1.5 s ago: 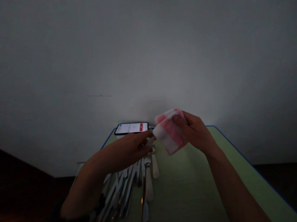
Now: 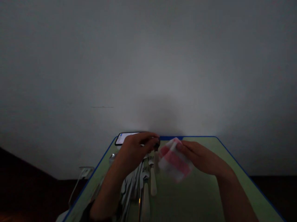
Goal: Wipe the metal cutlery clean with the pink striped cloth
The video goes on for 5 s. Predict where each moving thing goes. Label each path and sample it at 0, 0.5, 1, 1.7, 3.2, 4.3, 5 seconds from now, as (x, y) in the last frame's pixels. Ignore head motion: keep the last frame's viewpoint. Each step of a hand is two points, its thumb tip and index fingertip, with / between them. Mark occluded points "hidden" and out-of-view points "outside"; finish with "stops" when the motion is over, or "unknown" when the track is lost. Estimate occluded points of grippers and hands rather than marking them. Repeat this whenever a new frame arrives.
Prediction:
white-handled metal fork: (157, 148) (160, 147) (164, 148) (167, 153) (167, 161) (169, 157) (164, 155)
pink and white striped cloth: (175, 160) (172, 157) (175, 167) (183, 170) (184, 183) (186, 180) (189, 170)
left hand: (156, 142)/(158, 140) (157, 146)/(157, 146) (160, 149)/(157, 152) (158, 148)/(155, 155) (166, 160)/(163, 161) (172, 157)/(167, 165) (151, 153)/(147, 162)
right hand: (178, 145)/(170, 152) (174, 144)/(165, 152) (168, 152)/(171, 158) (173, 158)/(177, 163) (171, 168)/(177, 172) (170, 167)/(177, 170) (181, 150)/(183, 159)

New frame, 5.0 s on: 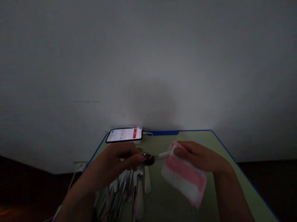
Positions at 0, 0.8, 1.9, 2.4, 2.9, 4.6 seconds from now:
white-handled metal fork: (157, 157) (161, 166) (168, 171) (165, 165) (152, 155) hidden
pink and white striped cloth: (184, 174) (182, 185) (193, 191) (186, 184) (169, 166) (160, 160)
left hand: (142, 156)/(137, 166) (161, 172)/(160, 171) (167, 178)/(165, 179) (160, 170)/(160, 171) (147, 158)/(149, 155) (154, 160)/(158, 161)
right hand: (176, 152)/(178, 160) (166, 174)/(172, 174) (175, 176)/(177, 177) (170, 171)/(175, 171) (160, 159)/(164, 160) (157, 155)/(159, 161)

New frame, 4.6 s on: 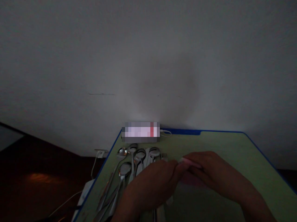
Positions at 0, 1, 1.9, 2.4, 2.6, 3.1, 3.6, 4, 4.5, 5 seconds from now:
white-handled metal fork: hidden (193, 172) (201, 192) (194, 170) (192, 173) (191, 175) (192, 175) (195, 177) (191, 174) (182, 163)
pink and white striped cloth: (190, 175) (219, 211) (216, 221) (207, 193) (206, 193) (205, 197) (206, 198) (215, 201) (204, 199) (200, 191)
left hand: (183, 175)/(185, 173) (189, 175)/(184, 181) (192, 190)/(184, 194) (189, 175)/(187, 166) (191, 174)/(190, 165) (188, 171)/(187, 170) (183, 167)/(184, 163) (188, 178)/(187, 167) (185, 170)/(187, 166) (170, 157)/(169, 148)
right hand: (185, 167)/(188, 175) (204, 201)/(200, 181) (212, 207)/(207, 205) (204, 182)/(203, 179) (201, 183)/(200, 180) (198, 185)/(200, 185) (203, 185)/(200, 185) (206, 184)/(206, 189) (199, 183)/(199, 186) (197, 179)/(193, 170)

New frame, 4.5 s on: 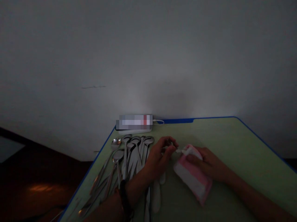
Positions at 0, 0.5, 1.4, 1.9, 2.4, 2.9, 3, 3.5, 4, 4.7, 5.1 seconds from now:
white-handled metal fork: (180, 151) (172, 142) (184, 148) (185, 148) (185, 145) (184, 147) (184, 148) (185, 150) (184, 151) (180, 130) (185, 147)
pink and white striped cloth: (194, 173) (190, 168) (191, 168) (194, 170) (190, 166) (189, 166) (189, 167) (191, 167) (192, 167) (195, 167) (213, 179)
left hand: (173, 146)/(176, 144) (158, 135)/(158, 129) (174, 143)/(172, 137) (173, 146)/(176, 142) (172, 145)/(174, 136) (174, 147)/(176, 135) (174, 148)/(178, 137) (177, 152)/(180, 141) (179, 153)/(179, 142) (159, 129)/(163, 115) (170, 151)/(167, 140)
right hand: (188, 158)/(189, 163) (187, 156)/(184, 151) (188, 155)/(187, 159) (188, 157)/(190, 160) (187, 157)/(184, 151) (188, 156)/(186, 154) (188, 156)/(186, 156) (188, 159)/(188, 152) (193, 155)/(190, 157) (191, 146)/(204, 155) (197, 160)/(218, 166)

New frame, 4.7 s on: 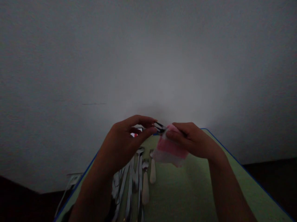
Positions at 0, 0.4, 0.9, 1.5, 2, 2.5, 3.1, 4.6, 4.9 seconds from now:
white-handled metal fork: (164, 130) (166, 139) (160, 135) (153, 130) (161, 133) (163, 131) (159, 153) (165, 140) (163, 138)
pink and white striped cloth: (170, 147) (178, 151) (173, 153) (166, 152) (175, 152) (176, 150) (179, 167) (178, 158) (178, 158)
left hand: (155, 129)/(156, 123) (159, 140)/(158, 137) (164, 143)/(163, 144) (145, 128)/(145, 131) (149, 129)/(148, 131) (150, 124)/(150, 127) (156, 149)/(160, 154) (155, 138)/(154, 144) (155, 136)/(154, 140)
right hand: (168, 136)/(175, 142) (171, 143)/(181, 147) (168, 140)/(177, 145) (171, 147)/(166, 146) (184, 154)/(172, 142) (182, 147)/(170, 133) (173, 155)/(176, 157) (174, 142)/(162, 139) (169, 147)/(165, 149)

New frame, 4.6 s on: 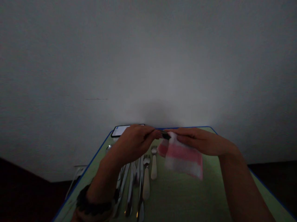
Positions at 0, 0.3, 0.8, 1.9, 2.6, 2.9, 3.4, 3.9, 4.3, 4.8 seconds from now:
white-handled metal fork: (168, 136) (167, 134) (170, 133) (171, 140) (171, 138) (171, 143) (173, 147) (176, 149) stops
pink and white striped cloth: (182, 155) (183, 155) (185, 155) (187, 156) (188, 158) (188, 162) (189, 160) (186, 154) (185, 155) (186, 158)
left hand: (159, 133)/(157, 139) (158, 131)/(158, 136) (161, 132)/(159, 138) (170, 143)/(163, 149) (162, 139)/(160, 152) (166, 142)/(160, 163) (167, 151)/(158, 163) (168, 160)/(160, 160) (164, 159)/(164, 155) (165, 160)/(166, 155)
right hand: (178, 138)/(166, 135) (174, 143)/(169, 145) (171, 145)/(174, 139) (174, 141)/(184, 148) (175, 137)/(177, 146) (175, 145)/(180, 151) (179, 158)/(181, 154) (183, 159)/(168, 144) (184, 160)/(170, 143) (184, 161)/(170, 143)

